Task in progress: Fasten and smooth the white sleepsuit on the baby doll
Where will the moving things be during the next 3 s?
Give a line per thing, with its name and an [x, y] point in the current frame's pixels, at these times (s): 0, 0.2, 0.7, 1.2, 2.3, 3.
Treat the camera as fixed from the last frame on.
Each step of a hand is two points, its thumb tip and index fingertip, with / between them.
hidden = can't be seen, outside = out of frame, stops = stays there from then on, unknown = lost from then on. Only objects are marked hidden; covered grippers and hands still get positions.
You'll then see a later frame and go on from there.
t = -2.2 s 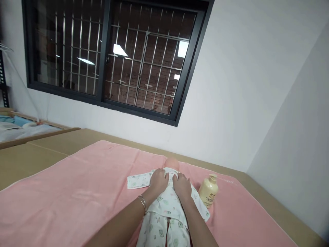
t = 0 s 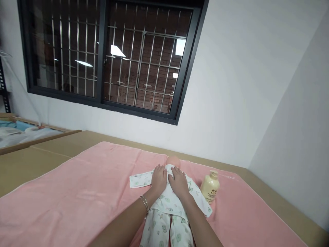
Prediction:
left hand: [165, 169]/[167, 166] [166, 169]/[168, 168] [185, 162]/[191, 166] [196, 167]/[204, 172] [166, 149]/[184, 155] [188, 167]/[199, 160]
right hand: [171, 174]/[171, 167] [171, 174]/[171, 167] [217, 171]/[211, 168] [214, 176]/[207, 174] [176, 175]/[183, 154] [180, 199]/[181, 165]

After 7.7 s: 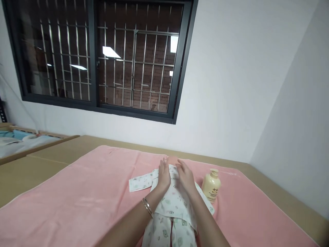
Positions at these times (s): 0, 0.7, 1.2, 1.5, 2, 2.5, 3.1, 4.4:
left hand: [166, 161]/[168, 157] [166, 168]/[168, 165] [170, 172]/[169, 165] [168, 171]/[168, 165] [172, 173]/[170, 166] [171, 173]/[173, 172] [171, 173]/[172, 172] [171, 171]/[167, 172]
right hand: [178, 164]/[177, 159] [173, 171]/[173, 166] [174, 171]/[178, 166] [172, 175]/[173, 169] [175, 174]/[180, 168] [176, 173]/[177, 171] [176, 174]/[176, 173] [176, 173]/[178, 177]

